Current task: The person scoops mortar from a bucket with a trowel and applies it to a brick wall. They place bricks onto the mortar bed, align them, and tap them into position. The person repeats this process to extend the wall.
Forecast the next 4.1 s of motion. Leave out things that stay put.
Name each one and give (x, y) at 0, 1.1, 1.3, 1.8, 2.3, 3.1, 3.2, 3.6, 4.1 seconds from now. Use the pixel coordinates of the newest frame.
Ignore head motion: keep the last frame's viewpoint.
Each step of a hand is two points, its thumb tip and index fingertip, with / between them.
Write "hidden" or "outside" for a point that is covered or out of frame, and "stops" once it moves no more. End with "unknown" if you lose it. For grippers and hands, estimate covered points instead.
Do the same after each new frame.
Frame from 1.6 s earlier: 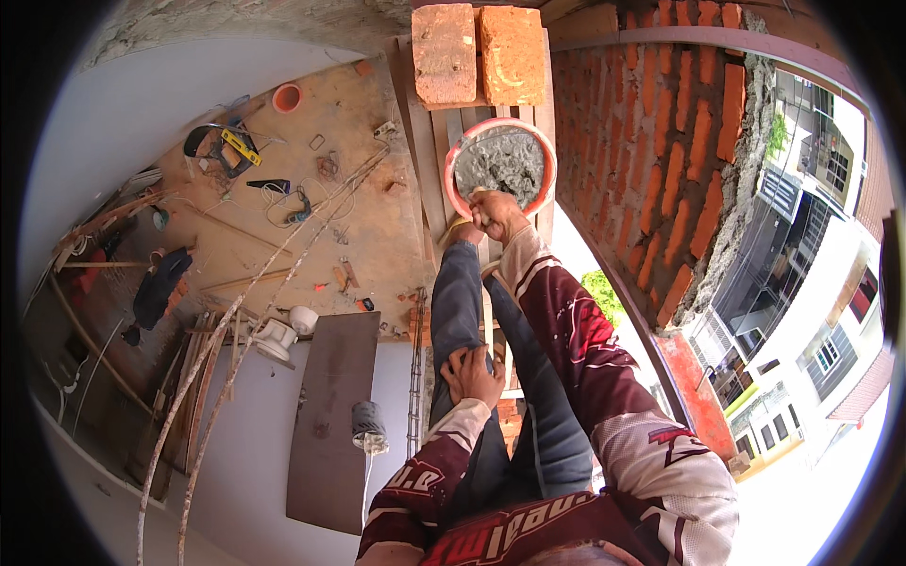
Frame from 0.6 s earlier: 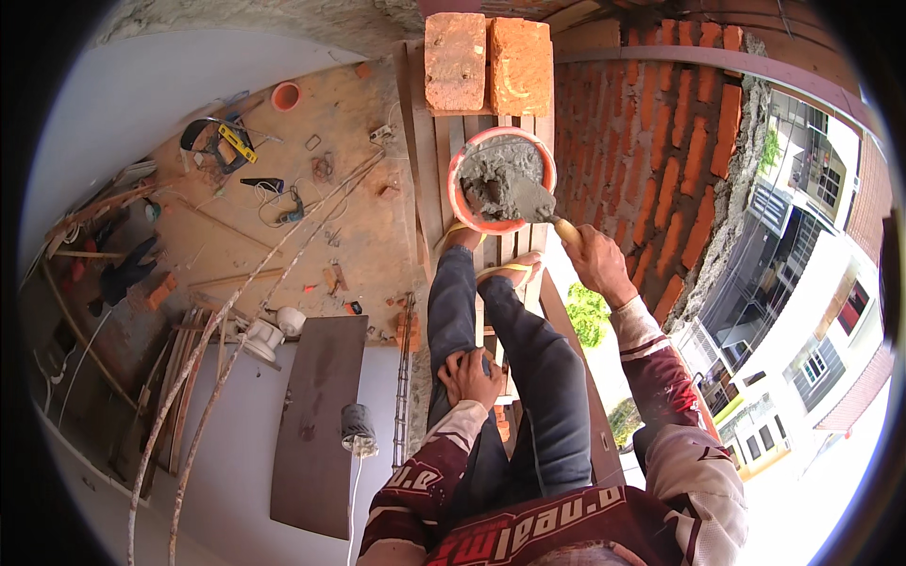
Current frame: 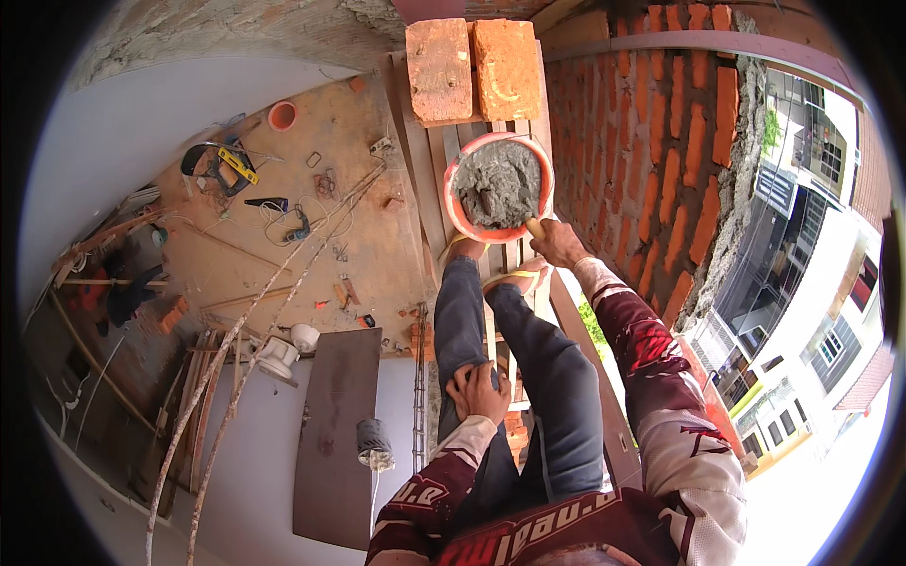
wooden-handled trowel: (527, 221) (509, 217) (524, 228) (519, 222) (507, 216) (524, 215) (535, 204) (508, 224) (523, 225)
left hand: (500, 375)/(492, 363) (485, 378)/(478, 365) stops
right hand: (530, 239)/(538, 232) (510, 229)/(515, 230) (528, 240)/(530, 239) (524, 246)/(532, 239) (509, 228)/(520, 225) (534, 240)/(543, 235) (542, 236)/(552, 231) (503, 231)/(513, 233) (527, 245)/(531, 228)

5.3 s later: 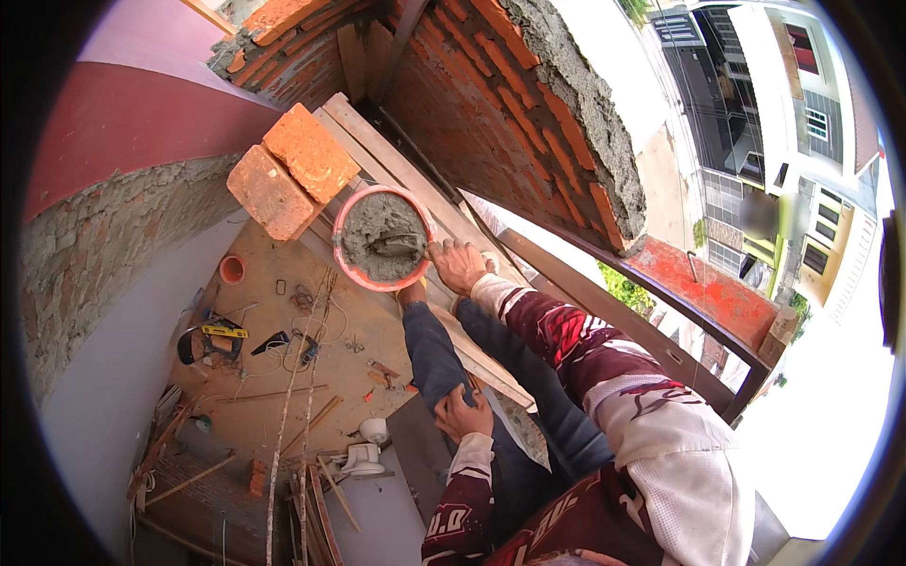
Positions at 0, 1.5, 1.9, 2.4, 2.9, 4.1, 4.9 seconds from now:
wooden-handled trowel: (415, 246) (419, 264) (421, 275) (631, 276) (611, 287) (588, 283) (614, 271)
left hand: (475, 394)/(463, 386) (474, 398)/(461, 389) (459, 400)/(446, 390) (442, 386)/(425, 368) (433, 387)/(418, 368) stops
right hand: (437, 264)/(435, 248) (422, 274)/(431, 266) (450, 294)/(447, 285) (632, 312)/(641, 294) (596, 323)/(613, 308) (584, 290)/(574, 283) (601, 274)/(594, 274)

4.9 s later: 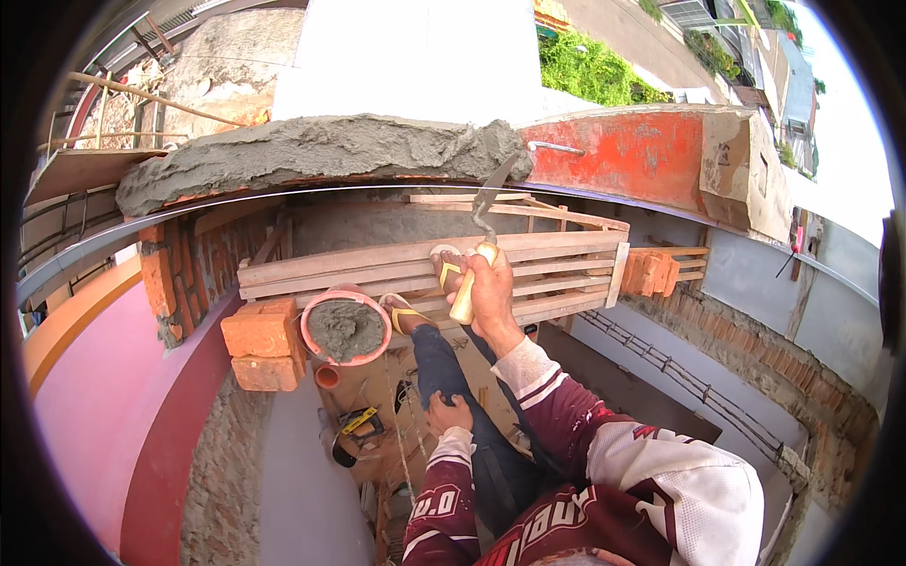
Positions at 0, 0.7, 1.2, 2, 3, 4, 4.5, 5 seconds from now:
wooden-handled trowel: (484, 226) (443, 212) (536, 168) (444, 227) (359, 316) (377, 320) (385, 320) (382, 326)
left hand: (456, 399)/(439, 393) (456, 399)/(439, 394) (458, 397)/(441, 391) (460, 397)/(445, 392) (470, 398)/(453, 393) (498, 373)/(477, 370) stops
right hand: (467, 249)/(468, 248) (444, 253)/(465, 244) (526, 217)/(541, 195) (460, 271)/(466, 250) (380, 329)/(379, 310) (397, 323)/(380, 313) (389, 325)/(393, 317) (398, 331)/(399, 321)

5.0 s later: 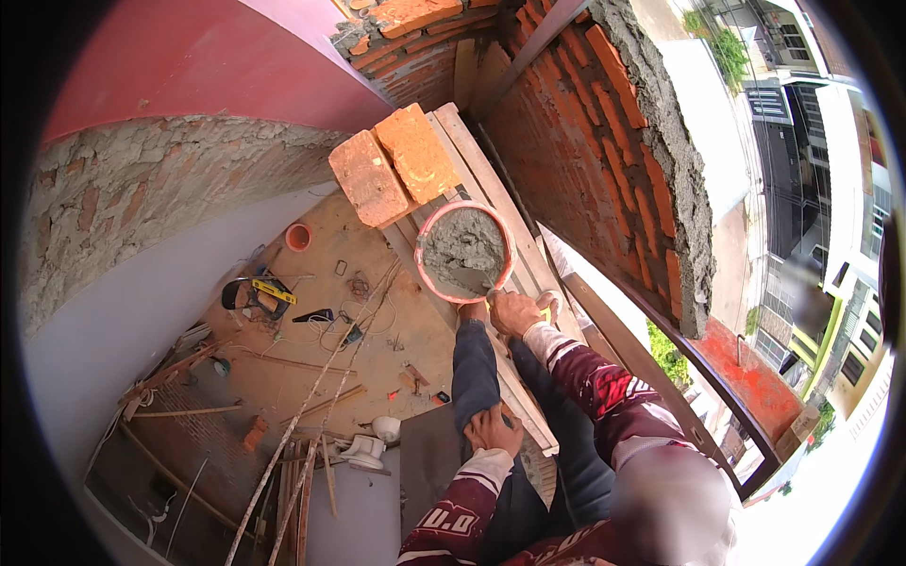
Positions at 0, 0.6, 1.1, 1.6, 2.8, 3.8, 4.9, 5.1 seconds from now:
wooden-handled trowel: (487, 289) (484, 293) (531, 268) (680, 82) (704, 80) (645, 114) (640, 57) (667, 102)
left hand: (511, 418)/(498, 403) (513, 423)/(498, 407) (503, 416)/(490, 399) (500, 414)/(485, 396) (498, 411)/(483, 392) (495, 413)/(480, 398) (486, 416)/(472, 399) (485, 415)/(471, 398)
right hand: (497, 308)/(500, 302) (489, 307)/(493, 297) (544, 295)/(542, 299) (671, 106)/(671, 92) (693, 131)/(695, 105) (613, 155)/(627, 134) (594, 63)/(587, 72) (624, 98)/(615, 108)

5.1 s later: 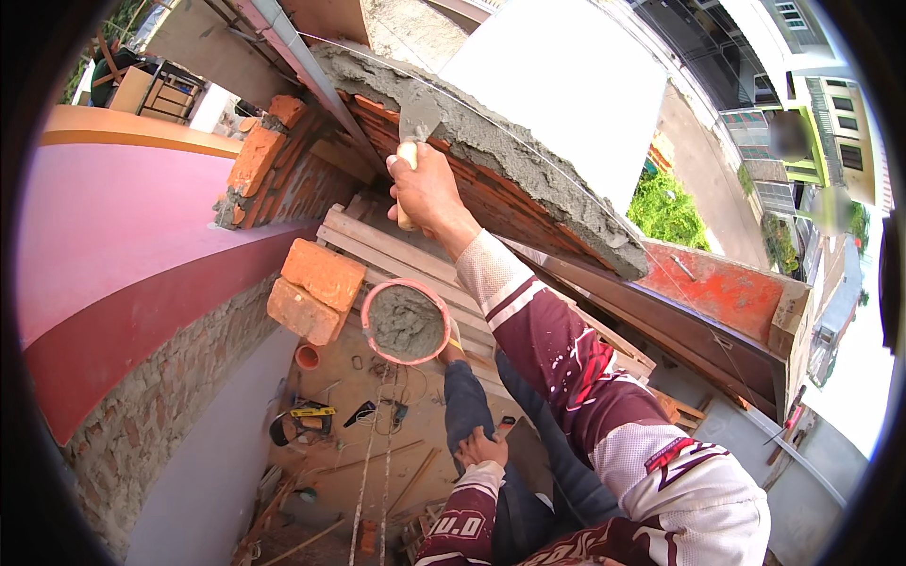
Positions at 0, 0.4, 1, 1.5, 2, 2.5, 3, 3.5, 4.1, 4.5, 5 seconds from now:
wooden-handled trowel: (415, 139) (464, 289) (435, 320) (440, 346) (528, 181) (501, 138) (486, 309) (443, 329) stops
bright orange brick: (323, 273) (323, 273) (323, 273) (323, 273) (323, 273) (323, 273) (323, 273) (323, 273) (317, 268) (310, 264) (410, 128)
left hand: (496, 437)/(479, 428) (498, 434)/(483, 426) (506, 434)/(490, 427) (506, 436)/(490, 429) (502, 434)/(485, 427) (502, 434)/(487, 428) (512, 425)/(499, 421) (520, 423)/(507, 420) (531, 420)/(517, 416) (522, 426)/(509, 421) (510, 421)/(496, 417)
right hand: (393, 157)/(401, 164) (477, 318)/(471, 292) (445, 341)/(447, 338) (460, 353)/(461, 342) (538, 235)/(536, 195) (509, 173)/(514, 162) (499, 325)/(503, 314) (365, 320)/(351, 280) (340, 312)/(327, 249) (332, 298)/(327, 237) (442, 178)/(453, 112)

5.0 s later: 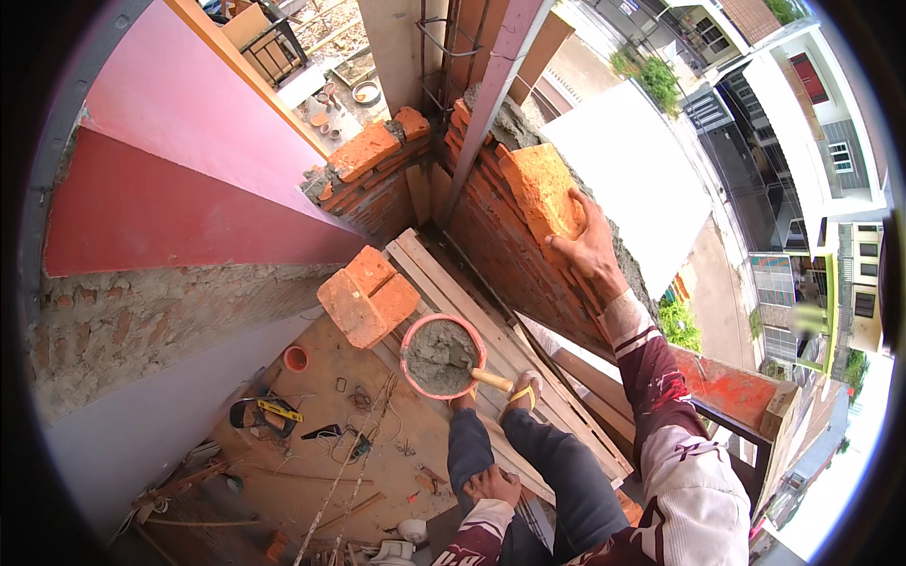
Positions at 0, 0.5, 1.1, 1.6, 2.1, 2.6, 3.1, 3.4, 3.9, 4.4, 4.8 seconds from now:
bright orange brick: (542, 191) (532, 129) (511, 111) (501, 100) (501, 101) (501, 99) (498, 99) (510, 111) stops
pale reddish brick: (351, 307) (351, 307) (351, 307) (351, 307) (351, 307) (351, 307) (351, 307) (351, 307) (346, 299) (567, 251) (594, 203)
left hand: (509, 475)/(495, 468) (505, 479)/(487, 468) (511, 479)/(494, 467) (510, 477)/(497, 471) (510, 477)/(497, 473) (511, 481)/(496, 472) (510, 479)/(495, 473) (515, 478)/(502, 473) (529, 485)/(508, 474) (516, 478)/(497, 472) (509, 481)/(488, 472)
right hand: (552, 241)/(575, 192) (539, 170)/(555, 128) (518, 143)/(532, 104) (512, 137)/(522, 98) (514, 136)/(526, 99) (514, 138)/(522, 100) (503, 138)/(525, 99) (379, 315)/(392, 267) (352, 338)/(363, 286) (582, 299)/(591, 234) (601, 249)/(614, 196)

